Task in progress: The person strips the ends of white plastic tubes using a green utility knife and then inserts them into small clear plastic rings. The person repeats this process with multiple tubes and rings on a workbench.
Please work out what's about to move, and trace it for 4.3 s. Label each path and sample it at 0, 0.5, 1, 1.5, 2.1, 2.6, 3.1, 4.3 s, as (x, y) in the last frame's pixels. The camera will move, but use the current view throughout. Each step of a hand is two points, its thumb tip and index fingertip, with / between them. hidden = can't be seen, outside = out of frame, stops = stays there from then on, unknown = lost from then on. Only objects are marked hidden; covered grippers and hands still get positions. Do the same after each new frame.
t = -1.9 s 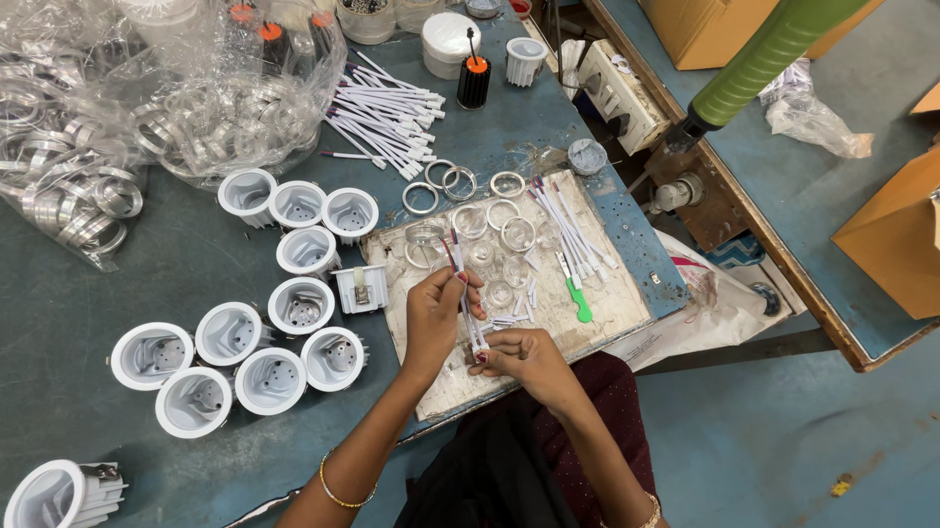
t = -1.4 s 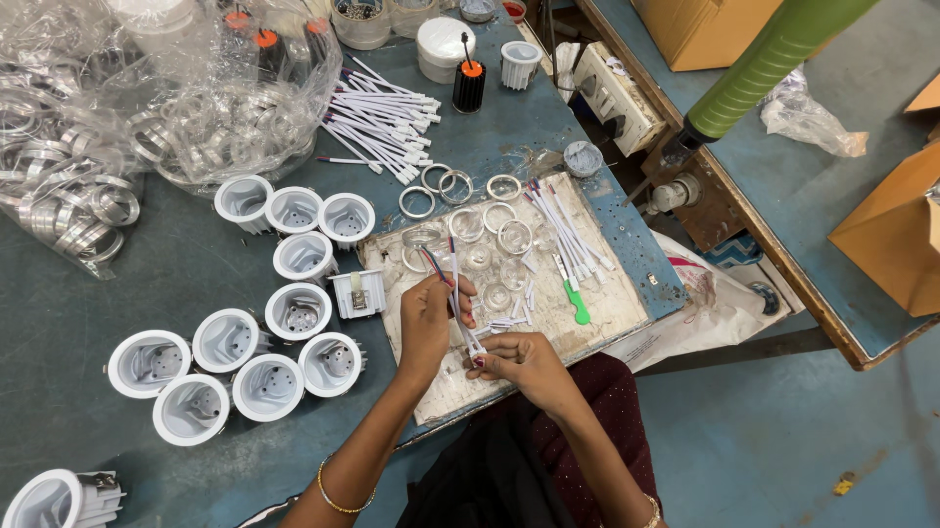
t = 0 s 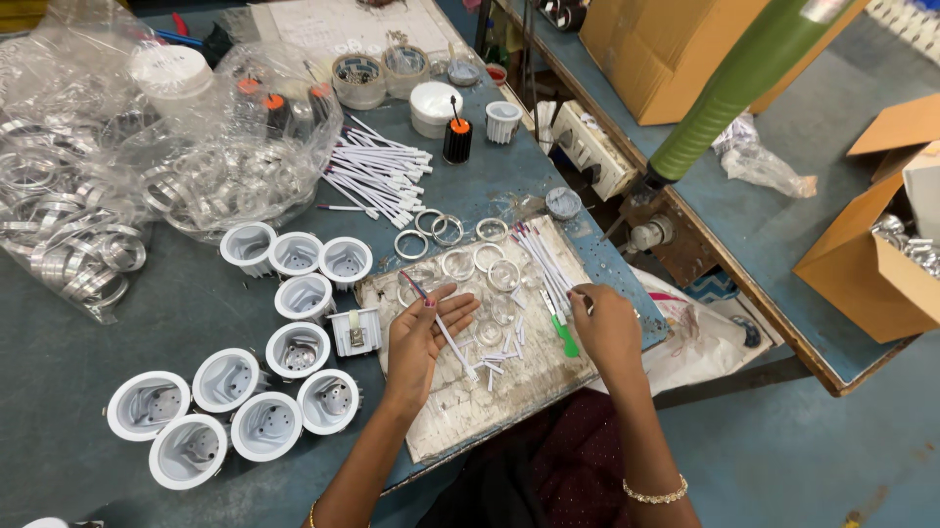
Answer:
white cable with long exposed wires: (444, 329) (453, 328) (454, 327) (459, 328) (452, 326) (459, 332) stops
white connector cable: hidden hidden (428, 194) (471, 314) (461, 322) (467, 325) stops
left hand: (430, 298)/(455, 288) (438, 296)/(464, 287) (441, 296)/(466, 286) (446, 297)/(469, 289) (443, 297)/(464, 297) (454, 300)/(476, 301) (453, 300)/(478, 299) (460, 306)/(481, 300)
right hand: (573, 294)/(577, 288) (427, 186)/(430, 175) (431, 194)/(441, 189) (511, 369)/(506, 371) (496, 374)/(487, 366) (498, 379)/(484, 374) (500, 382)/(487, 378) (488, 388)/(476, 387)

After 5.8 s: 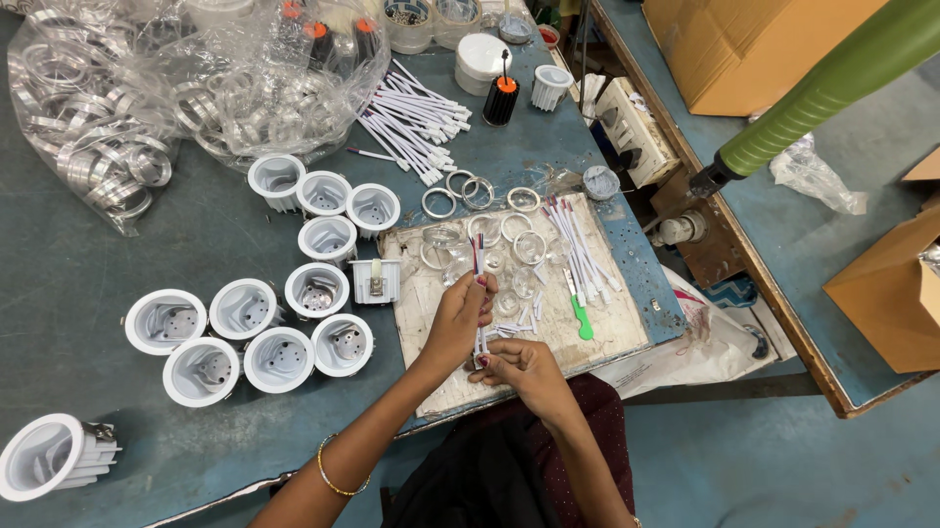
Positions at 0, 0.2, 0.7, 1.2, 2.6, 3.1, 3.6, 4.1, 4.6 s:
white cable with long exposed wires: (477, 301) (477, 299) (473, 305) (465, 308) (458, 292) (460, 289) (463, 287) (464, 294) (468, 294)
white connector cable: (482, 296) (483, 296) (477, 303) (471, 304) (559, 230) hidden hidden hidden hidden
white connector cable: hidden hidden hidden hidden hidden (434, 143) (493, 236) (474, 290) (475, 289)
left hand: (483, 281)/(496, 296) (484, 281)/(495, 296) (474, 286)/(484, 305) (461, 280)/(484, 302) (442, 260)/(475, 253) (442, 259)/(476, 253) (446, 255)/(478, 249) (456, 259)/(489, 249) (462, 262)/(496, 253)
right hand: (487, 357)/(475, 355) (485, 357)/(474, 356) (483, 359)/(471, 355) (483, 361)/(470, 356) (550, 203)/(556, 197) (423, 145)/(432, 140) (524, 290)/(519, 271) (503, 347)/(493, 332) (497, 353)/(488, 338)

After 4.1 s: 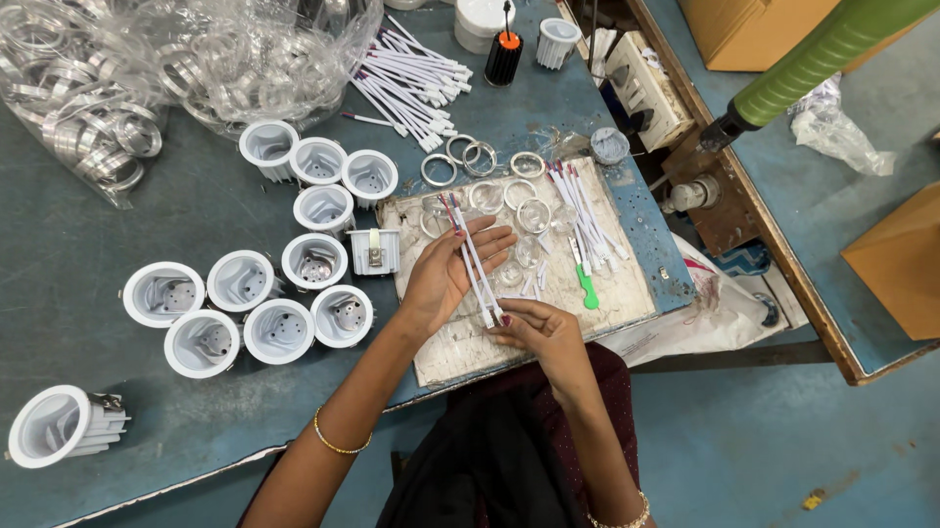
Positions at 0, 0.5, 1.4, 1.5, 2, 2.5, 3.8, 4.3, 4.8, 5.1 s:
white cable with long exposed wires: (467, 265) (472, 265) (479, 268) (480, 269) (483, 271) (487, 272) (485, 269) (484, 272) (480, 278) (477, 278)
white connector cable: (477, 261) (479, 261) (486, 264) (487, 264) (491, 266) (495, 267) (491, 265) (490, 269) stops
left hand: (458, 230)/(493, 219) (465, 233)/(500, 223) (476, 238)/(511, 233) (477, 239)/(512, 234) (481, 241)/(517, 235) (488, 243)/(525, 235) (493, 247)/(518, 246) (492, 252)/(511, 260) (483, 252)/(502, 270) (477, 250)/(502, 268)
right hand: (508, 318)/(497, 303) (502, 324)/(493, 310) (501, 330)/(486, 322) (500, 331)/(486, 326) (501, 333)/(484, 328) (503, 334)/(484, 332) (496, 328)/(481, 324) stops

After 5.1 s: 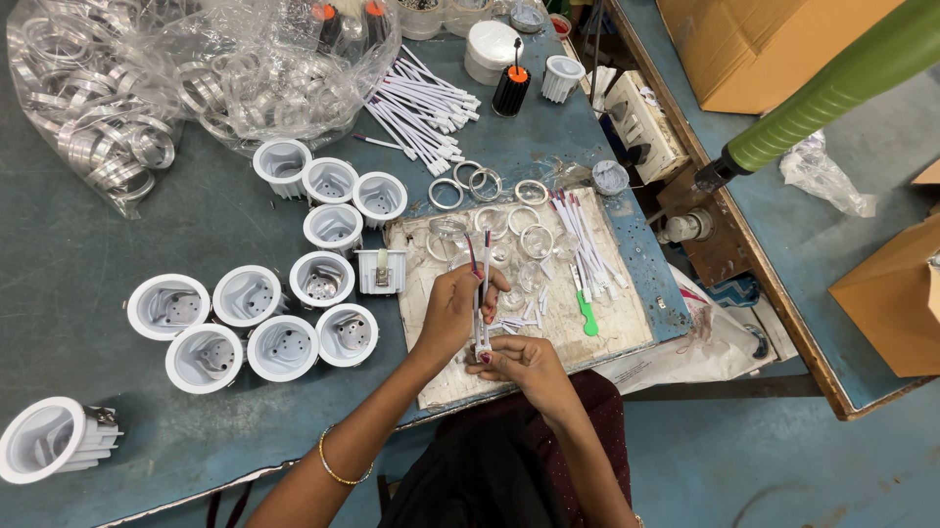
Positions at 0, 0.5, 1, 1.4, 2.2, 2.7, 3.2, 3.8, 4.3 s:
green utility knife: (585, 305) (585, 305) (585, 305) (585, 305) (581, 304) (582, 296) (584, 307) (660, 465) (668, 520)
white cable with long exposed wires: (476, 299) (481, 293) (478, 274) (548, 277) stops
white connector cable: (485, 293) (490, 288) (537, 311) (593, 338) (401, 277) (416, 280) (417, 299) (577, 417) (607, 450)
left hand: (477, 272)/(501, 290) (481, 263)/(514, 263) (466, 204)/(481, 188) (519, 197)/(493, 149) (408, 299)/(410, 279) (414, 309)/(407, 290) (406, 338)/(404, 310) (562, 448)/(573, 418) (591, 482)/(612, 451)
right hand: (487, 353)/(476, 350) (490, 346)/(476, 342) (528, 352)/(512, 339) (573, 393)/(556, 378) (545, 264)/(566, 258) (563, 277)/(577, 274) (561, 288)/(567, 281) (635, 420)/(618, 408) (634, 458)/(633, 446)

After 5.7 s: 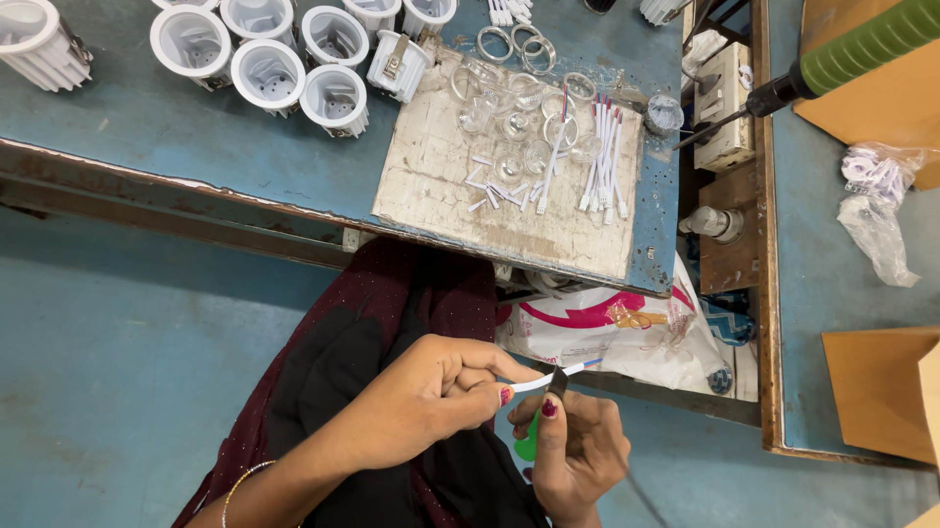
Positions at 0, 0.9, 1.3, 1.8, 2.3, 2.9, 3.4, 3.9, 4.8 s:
green utility knife: (540, 415) (551, 431) (559, 399) (572, 374) (568, 371) (554, 399) (554, 399) (547, 393) (547, 393)
white connector cable: (529, 384) (518, 401) (525, 368) (528, 355) (527, 352) (531, 362) stops
left hand: (503, 401)/(539, 392) (506, 422)/(534, 402) (515, 383)/(538, 359) (508, 367)/(518, 354) (522, 359)/(524, 356) (536, 376)/(530, 369) (537, 381)/(531, 374) (538, 384)/(531, 377) (536, 386)/(525, 371)
right hand: (553, 402)/(554, 400) (553, 411)/(557, 421) (558, 386)/(562, 390) (582, 363)/(579, 354) (578, 346)/(570, 340) (559, 384)/(559, 380) stops

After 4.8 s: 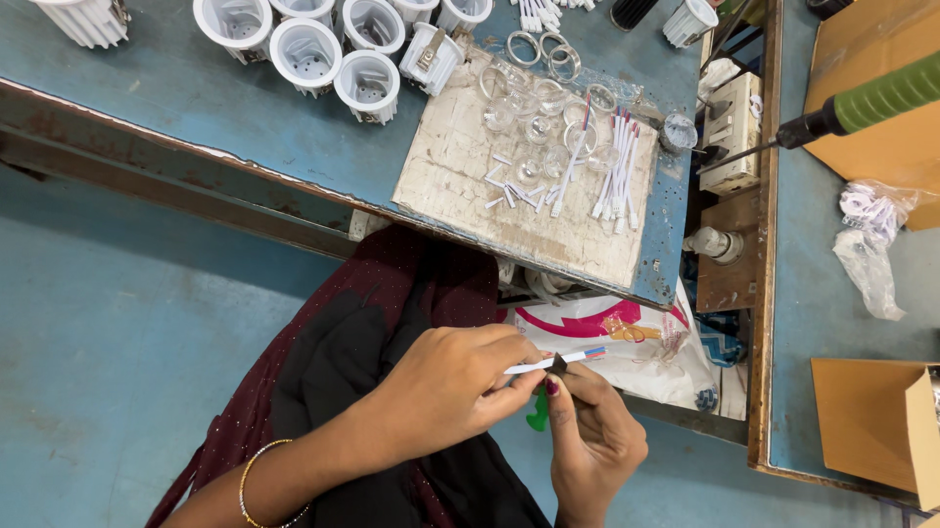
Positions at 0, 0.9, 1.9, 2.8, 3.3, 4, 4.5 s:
green utility knife: (545, 393) (541, 380) (532, 362) (530, 350) (525, 356) (521, 359) (528, 371)
white connector cable: (538, 365) (526, 352) (513, 344) (514, 328) (514, 332) (517, 335) (517, 342)
left hand: (538, 384)/(528, 368) (530, 360)/(536, 353) (522, 349)/(527, 351) (519, 334)/(517, 329) (509, 330)/(512, 350) (505, 342)/(505, 359) (512, 368)/(507, 358)
right hand: (554, 384)/(558, 376) (551, 369)/(550, 356) (544, 353)/(542, 345) (535, 338)/(532, 329) (529, 346)/(534, 336) (528, 350)/(532, 340) (534, 359)/(534, 350)

